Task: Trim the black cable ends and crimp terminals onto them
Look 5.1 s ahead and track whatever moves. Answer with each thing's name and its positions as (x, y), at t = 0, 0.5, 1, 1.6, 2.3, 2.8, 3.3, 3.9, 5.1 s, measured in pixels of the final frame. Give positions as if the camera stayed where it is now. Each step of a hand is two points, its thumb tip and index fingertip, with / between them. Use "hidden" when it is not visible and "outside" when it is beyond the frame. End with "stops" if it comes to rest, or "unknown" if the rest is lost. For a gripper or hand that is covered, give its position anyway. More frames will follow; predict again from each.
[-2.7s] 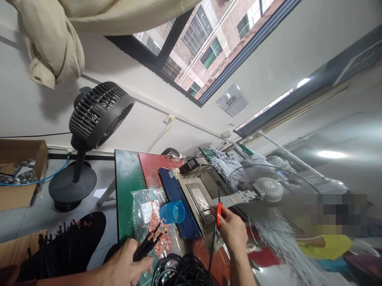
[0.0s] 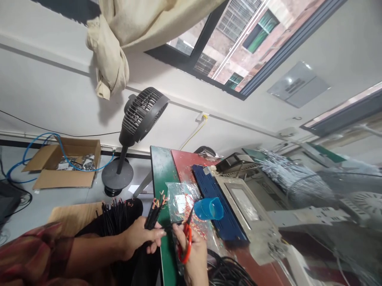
red-handled scissors: (187, 232) (191, 236) (212, 243) (201, 241) (191, 237) (192, 237) (202, 239) (197, 241) (195, 241)
bundle of black cables: (153, 217) (160, 214) (139, 204) (172, 219) (170, 201) (173, 201) (174, 213) (174, 217) (173, 219)
single black cable: (171, 228) (174, 230) (184, 234) (184, 232) (183, 227) (182, 226) (189, 233) (187, 235) (185, 236)
left hand: (167, 232)/(160, 244) (173, 232)/(170, 229) (155, 213)/(154, 213) (188, 238)/(186, 243) (186, 213)/(182, 214) (187, 216)/(183, 217) (191, 236)/(187, 231) (190, 235)/(186, 238) (188, 237)/(186, 238)
right hand: (173, 225)/(177, 236) (176, 228)/(179, 237) (198, 232)/(194, 229) (184, 234)/(184, 235) (180, 234)/(178, 238) (180, 232)/(188, 250) (196, 228)/(193, 241) (194, 230)/(192, 242) (192, 229)/(187, 241)

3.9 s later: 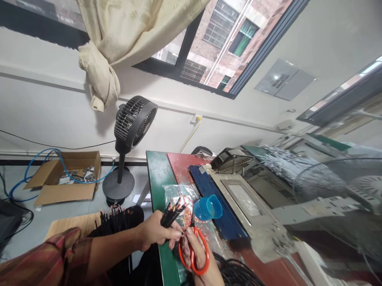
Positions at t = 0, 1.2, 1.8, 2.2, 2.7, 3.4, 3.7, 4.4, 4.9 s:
left hand: (185, 234)/(182, 239) (182, 236)/(183, 239) (182, 230)/(181, 234) (182, 230)/(181, 231) (183, 236)/(180, 236) (182, 231)/(181, 234) (181, 231)/(180, 233) (180, 230)/(180, 232) (179, 228)/(178, 232)
right hand: (188, 229)/(188, 243) (186, 228)/(184, 242) (186, 228)/(185, 244) (187, 226)/(184, 244) (186, 224)/(185, 244) (193, 223)/(186, 228) (184, 224)/(182, 227) (184, 226)/(181, 225) (180, 230)/(181, 225)

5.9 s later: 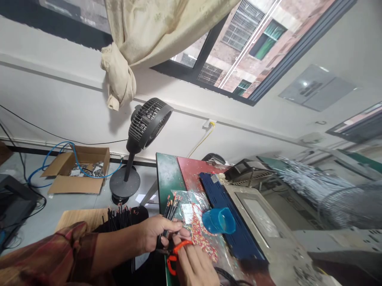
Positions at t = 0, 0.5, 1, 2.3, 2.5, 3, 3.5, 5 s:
red-handled scissors: (177, 252) (176, 257) (235, 273) (207, 258) (206, 258) (207, 258) (261, 276) (252, 233)
bundle of black cables: (168, 216) (172, 219) (161, 212) (172, 220) (173, 220) (172, 222) (173, 222) (187, 230)
single black cable: (177, 236) (178, 241) (226, 244) (203, 240) (203, 240) (203, 240) (253, 252) (241, 247)
left hand: (186, 223)/(184, 232) (187, 229)/(182, 231) (178, 224)/(176, 225) (189, 235)/(188, 238) (188, 238)/(188, 240) (188, 240)/(188, 240) (188, 229)/(183, 237) (195, 238)/(187, 249)
right hand: (179, 254)/(173, 238) (182, 260)/(173, 247) (225, 246)/(219, 239) (204, 238)/(202, 248) (203, 238)/(200, 246) (204, 239)/(202, 249) (241, 248)/(240, 246) (243, 222)/(244, 236)

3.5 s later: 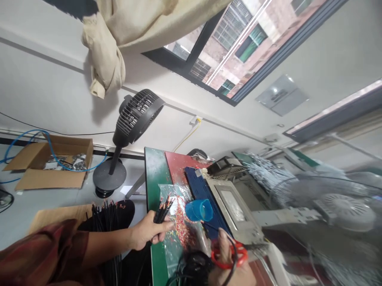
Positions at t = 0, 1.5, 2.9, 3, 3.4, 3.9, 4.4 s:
red-handled scissors: (232, 254) (227, 220) (264, 217) stops
bundle of black cables: (161, 215) (172, 221) stops
single black cable: (227, 236) (218, 232) (251, 238) stops
left hand: (175, 222)/(170, 229) (180, 228)/(172, 238) stops
right hand: (219, 234)/(217, 232) (220, 211)/(220, 222) (256, 210)/(263, 216) stops

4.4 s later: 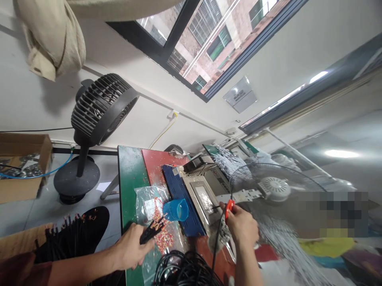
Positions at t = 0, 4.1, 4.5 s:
red-handled scissors: (229, 208) (150, 264) (164, 255)
bundle of black cables: (149, 233) (129, 219) (133, 223)
single black cable: (219, 228) (144, 234) (150, 244)
left hand: (157, 239)/(148, 247) (145, 237)/(140, 234) (150, 241)/(145, 237)
right hand: (223, 203)/(228, 207) (142, 245)/(138, 230) (154, 248)/(149, 258)

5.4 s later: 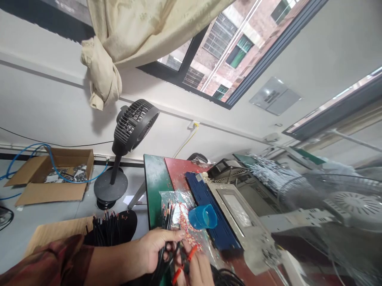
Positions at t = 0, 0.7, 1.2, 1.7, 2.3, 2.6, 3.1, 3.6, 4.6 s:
red-handled scissors: (186, 264) (205, 263) (199, 263) (191, 264) (196, 259) (193, 265) (187, 265) (198, 262) (198, 261)
bundle of black cables: (165, 229) (164, 216) (162, 216) (159, 218) (159, 216) (160, 221) (160, 220) (158, 218) (159, 217)
single black cable: (178, 248) (191, 240) (185, 241) (184, 243) (184, 242) (185, 242) (181, 244) (188, 242) (187, 244)
left hand: (186, 231)/(178, 244) (182, 224)/(180, 225) (181, 229)/(178, 227) (177, 225)/(177, 227) (176, 224)/(175, 227) (174, 229)/(174, 229) (173, 227)/(173, 232) (173, 222)/(173, 226) (177, 227)/(175, 227)
right hand: (179, 256)/(180, 241) (192, 250)/(186, 244) (184, 250)/(181, 245) (184, 263)/(184, 244) (183, 245)/(183, 241) (184, 244)/(185, 243) (181, 247)/(181, 244) (186, 246)/(188, 243) (185, 249)/(186, 242)

